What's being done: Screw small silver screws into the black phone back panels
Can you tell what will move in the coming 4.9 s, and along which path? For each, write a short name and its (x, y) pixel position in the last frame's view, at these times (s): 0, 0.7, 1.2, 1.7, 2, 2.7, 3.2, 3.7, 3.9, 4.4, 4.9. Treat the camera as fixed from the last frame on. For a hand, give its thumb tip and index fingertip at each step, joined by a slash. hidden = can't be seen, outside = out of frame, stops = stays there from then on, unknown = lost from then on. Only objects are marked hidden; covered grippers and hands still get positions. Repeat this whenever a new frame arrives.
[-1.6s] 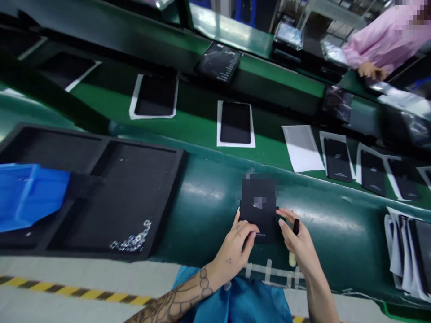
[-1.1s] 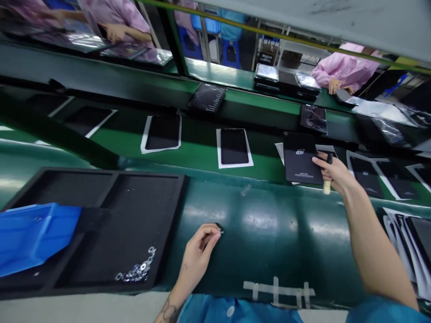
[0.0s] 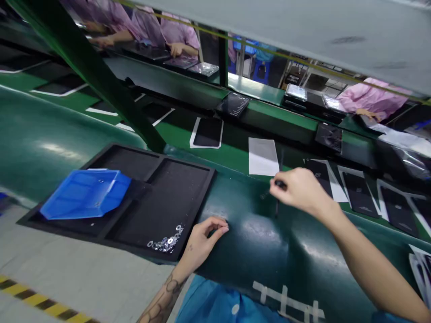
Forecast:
black pen tool with cream tip: (279, 185) (291, 196) (293, 193) (296, 194) (277, 187) (257, 179) (255, 180) (299, 206) (303, 248) (293, 235) hidden
black back panel with logo: (277, 193) (260, 218) (260, 218) (260, 218) (260, 218) (260, 218) (260, 218) (260, 218) (260, 218) (269, 219) (286, 203)
small silver ring fastener: (227, 225) (247, 192) (251, 189) (253, 188) (254, 188) hidden hidden hidden hidden hidden hidden
small silver ring fastener: hidden hidden hidden hidden hidden hidden (168, 226) (169, 219) (193, 214) (257, 214) (156, 220)
left hand: (228, 226)/(226, 229) (248, 192)/(246, 192) (250, 189)/(248, 189) (247, 190)/(249, 179) (252, 188)/(250, 182) (173, 239)/(168, 244) (169, 228)/(168, 230) (168, 221)/(168, 220) (196, 217)/(196, 216) (254, 214)/(255, 216) (158, 222)/(155, 222)
right hand: (273, 183)/(277, 189) (301, 179)/(297, 177) (299, 176)/(295, 178) (308, 177)/(302, 190) (289, 174)/(279, 187) (258, 172)/(259, 186) (257, 173)/(258, 187) (290, 198)/(285, 202) (288, 228)/(286, 220) (280, 216)/(276, 215) unknown

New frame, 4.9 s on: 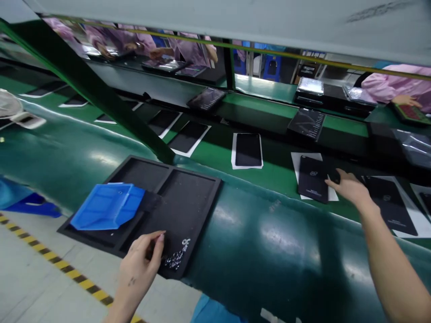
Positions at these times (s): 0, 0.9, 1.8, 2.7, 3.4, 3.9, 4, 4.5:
black pen tool with cream tip: hidden hidden hidden (309, 214) (277, 203) (263, 199) (262, 199) (260, 202)
black back panel with logo: (299, 221) (336, 192) stops
black back panel with logo: (249, 150) (260, 154) (274, 244) (271, 239) stops
small silver ring fastener: (164, 233) (164, 229) (248, 210) (258, 204) hidden hidden hidden hidden
left hand: (164, 236)/(163, 235) (157, 232)/(164, 224) (249, 211)/(247, 211) (259, 205)/(258, 194) (263, 203)/(256, 196) (176, 208)/(174, 204) (157, 226)/(151, 217) (168, 226)/(167, 227)

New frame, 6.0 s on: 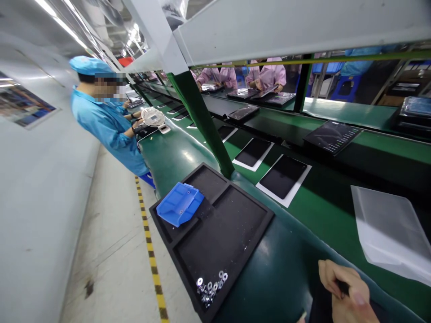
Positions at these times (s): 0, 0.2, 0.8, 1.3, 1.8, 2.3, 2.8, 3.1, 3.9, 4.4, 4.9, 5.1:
black pen tool with cream tip: (342, 287) (342, 286) outside outside outside (317, 200) (404, 233) outside outside outside outside outside
black back panel with logo: (322, 301) (322, 301) outside outside outside outside stops
black back panel with logo: (283, 177) (283, 177) (283, 177) (283, 177) (283, 177) (296, 185) (358, 224) outside outside stops
small silver ring fastener: hidden hidden (325, 275) (338, 280) hidden hidden hidden hidden hidden hidden hidden hidden
small silver ring fastener: hidden hidden hidden hidden outside outside outside outside (319, 295) hidden hidden hidden
right hand: (354, 287)/(343, 299) (347, 281)/(343, 297) outside outside outside (309, 203)/(314, 206) (382, 235)/(379, 220) outside outside outside outside outside

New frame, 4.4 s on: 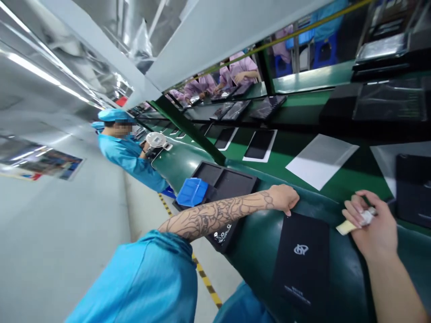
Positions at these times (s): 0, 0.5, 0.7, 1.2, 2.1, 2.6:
black pen tool with cream tip: (357, 221) (360, 219) (336, 218) (298, 213) (294, 211) (286, 214)
small silver ring fastener: hidden hidden hidden hidden (227, 219) (284, 257)
left hand: (287, 216)/(289, 209) (293, 217)/(286, 205) (294, 215)/(282, 207) (226, 228)/(227, 222) (224, 222)/(227, 222) (281, 256)/(283, 263)
right hand: (366, 195)/(363, 199) (393, 199)/(367, 216) (374, 207)/(341, 230) (283, 198)/(299, 222) (278, 201)/(290, 220) (274, 201)/(287, 218)

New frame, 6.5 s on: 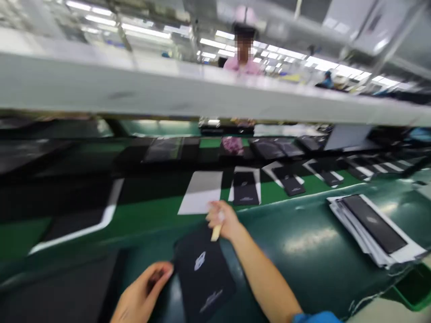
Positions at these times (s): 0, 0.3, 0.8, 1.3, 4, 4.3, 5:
black pen tool with cream tip: (218, 224) (224, 214) (224, 211) (223, 213) (170, 229) (236, 228) (259, 186)
black back panel with logo: (204, 272) (202, 265) (202, 265) (202, 265) (202, 265) (207, 262) (239, 185)
small silver ring fastener: hidden (176, 250) (179, 239) (179, 240) hidden (181, 240) hidden
left hand: (173, 269)/(168, 273) (177, 251)/(175, 256) (178, 242)/(173, 247) (175, 246)/(175, 234) (200, 282)/(203, 278) (207, 285)/(212, 280) (157, 302)/(167, 292)
right hand: (210, 200)/(211, 207) (224, 194)/(222, 200) (221, 195)/(219, 202) (221, 195)/(220, 201) (147, 231)/(171, 240) (220, 235)/(226, 230) (252, 186)/(257, 182)

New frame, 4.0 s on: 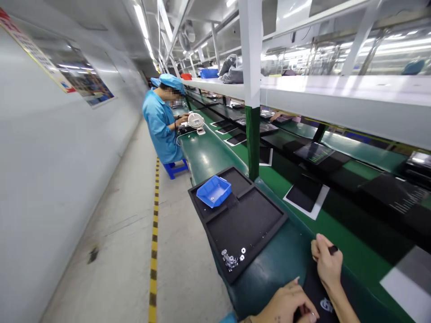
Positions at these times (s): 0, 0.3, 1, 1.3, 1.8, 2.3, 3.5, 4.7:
black pen tool with cream tip: (330, 251) outside outside (349, 230) (352, 254) (357, 295) (401, 321) (329, 253)
black back panel with logo: (323, 301) (335, 322) outside outside stops
black back panel with logo: (304, 192) (304, 192) (304, 192) (304, 192) (338, 215) (390, 309) (321, 317) (321, 317)
small silver ring fastener: hidden (317, 260) hidden hidden hidden hidden outside hidden
small silver ring fastener: hidden hidden (295, 284) (300, 293) (304, 297) (294, 265) (309, 257) hidden
left hand: outside/(316, 321) outside (294, 286)/(293, 284) (300, 295)/(298, 298) (305, 297)/(303, 299) (295, 266)/(290, 263) (309, 257)/(311, 245) (246, 247)/(252, 252)
right hand: (317, 233)/(321, 257) outside outside (344, 231)/(346, 229) (347, 227)/(349, 218) (358, 296)/(362, 305) (403, 294)/(397, 293) (317, 234)/(325, 263)

